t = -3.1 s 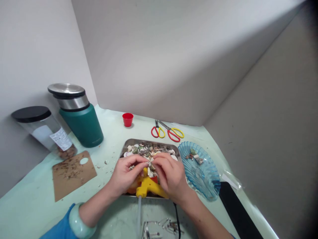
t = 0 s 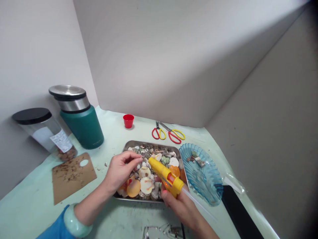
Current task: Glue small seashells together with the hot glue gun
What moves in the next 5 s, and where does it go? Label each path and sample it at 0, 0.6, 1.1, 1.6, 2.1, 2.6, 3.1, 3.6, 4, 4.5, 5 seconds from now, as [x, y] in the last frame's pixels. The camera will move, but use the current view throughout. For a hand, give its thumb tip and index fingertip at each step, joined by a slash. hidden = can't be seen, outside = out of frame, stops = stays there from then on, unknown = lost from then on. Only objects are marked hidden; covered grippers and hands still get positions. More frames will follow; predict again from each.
right hand: [161, 192]/[155, 183] [160, 191]/[156, 184] [160, 192]/[159, 191] [160, 192]/[158, 191] [160, 190]/[156, 184] [160, 189]/[155, 183] [159, 191]/[156, 185] [159, 191]/[156, 187] [159, 194]/[156, 187] [160, 193]/[157, 189] [159, 193]/[158, 190]

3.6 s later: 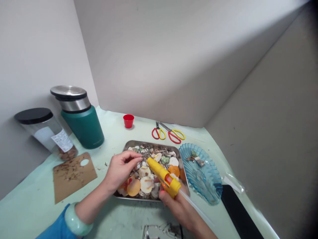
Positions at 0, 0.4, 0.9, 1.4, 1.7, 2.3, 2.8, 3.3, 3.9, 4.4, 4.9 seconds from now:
yellow hot glue gun: [165, 177] [165, 177] [166, 177] [165, 176] [165, 178] [146, 193] [148, 187] stops
small white seashell: hidden hidden hidden hidden hidden hidden [161, 171] [154, 164] [149, 159] [147, 161] [146, 161]
right hand: [159, 190]/[156, 186] [159, 193]/[155, 186] [159, 192]/[157, 188] [159, 192]/[157, 189] [158, 192]/[155, 186] [149, 207]/[150, 186] [166, 173]/[163, 170] [159, 162]/[154, 165] [152, 158]/[148, 156] [152, 159]/[147, 154] [150, 159]/[147, 155]

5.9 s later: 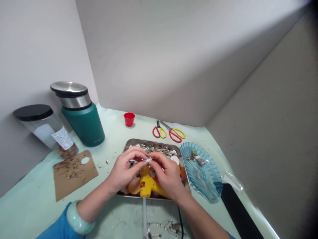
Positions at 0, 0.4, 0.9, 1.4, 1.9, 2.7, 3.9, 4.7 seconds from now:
small white seashell: [149, 160] [149, 161] [149, 162] [149, 161] [150, 161] [152, 158] [149, 162] [163, 161]
right hand: [151, 161]/[146, 157] [150, 162]/[148, 159] [150, 163]/[147, 159] [152, 162]/[149, 158] [152, 162]/[149, 160] [155, 157]/[154, 158] [151, 160]/[151, 159] [166, 162]/[165, 164]

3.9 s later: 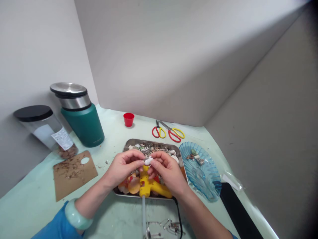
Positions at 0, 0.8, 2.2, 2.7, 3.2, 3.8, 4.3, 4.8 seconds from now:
yellow hot glue gun: [149, 185] [149, 185] [149, 185] [150, 185] [171, 184] [177, 172] [175, 172] [174, 170]
small metal hair clip: [146, 159] [144, 157] [135, 144] [136, 145] [140, 150] [141, 151] [143, 153] [141, 150]
small white seashell: [149, 161] [163, 161] hidden hidden hidden hidden hidden hidden
left hand: [145, 162]/[144, 160] [143, 158]/[142, 158] [132, 147]/[133, 149] [132, 148]/[133, 149] [137, 152]/[137, 152] [140, 154]/[139, 155] [141, 155]/[139, 155] [137, 152]/[138, 153]
right hand: [150, 160]/[150, 159] [165, 161]/[165, 164] [171, 194]/[169, 190] [160, 194]/[164, 193] [181, 195]/[179, 192] [186, 187]/[181, 184] [183, 183]/[184, 181] [181, 178]/[183, 175]

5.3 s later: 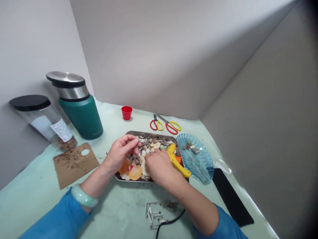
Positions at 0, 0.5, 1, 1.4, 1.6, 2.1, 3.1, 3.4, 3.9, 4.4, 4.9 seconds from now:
yellow hot glue gun: [175, 159] [175, 159] [175, 159] [175, 159] [175, 159] [175, 159] [181, 148] [171, 156] [166, 158] stops
small metal hair clip: [141, 139] [140, 138] [137, 136] [131, 133] [128, 133] [136, 136] [141, 142] stops
left hand: [138, 140]/[138, 141] [137, 140]/[137, 141] [134, 138]/[135, 139] [130, 135]/[130, 136] [128, 134]/[128, 135] [133, 137]/[134, 137] [139, 142]/[139, 141] [140, 142]/[139, 142] stops
right hand: [149, 163]/[149, 161] [147, 171]/[147, 175] [158, 150]/[156, 153] [151, 146]/[149, 148] [144, 144]/[142, 146] [152, 150]/[150, 148] [173, 158]/[166, 151] [165, 164]/[158, 159] [159, 167]/[153, 164] stops

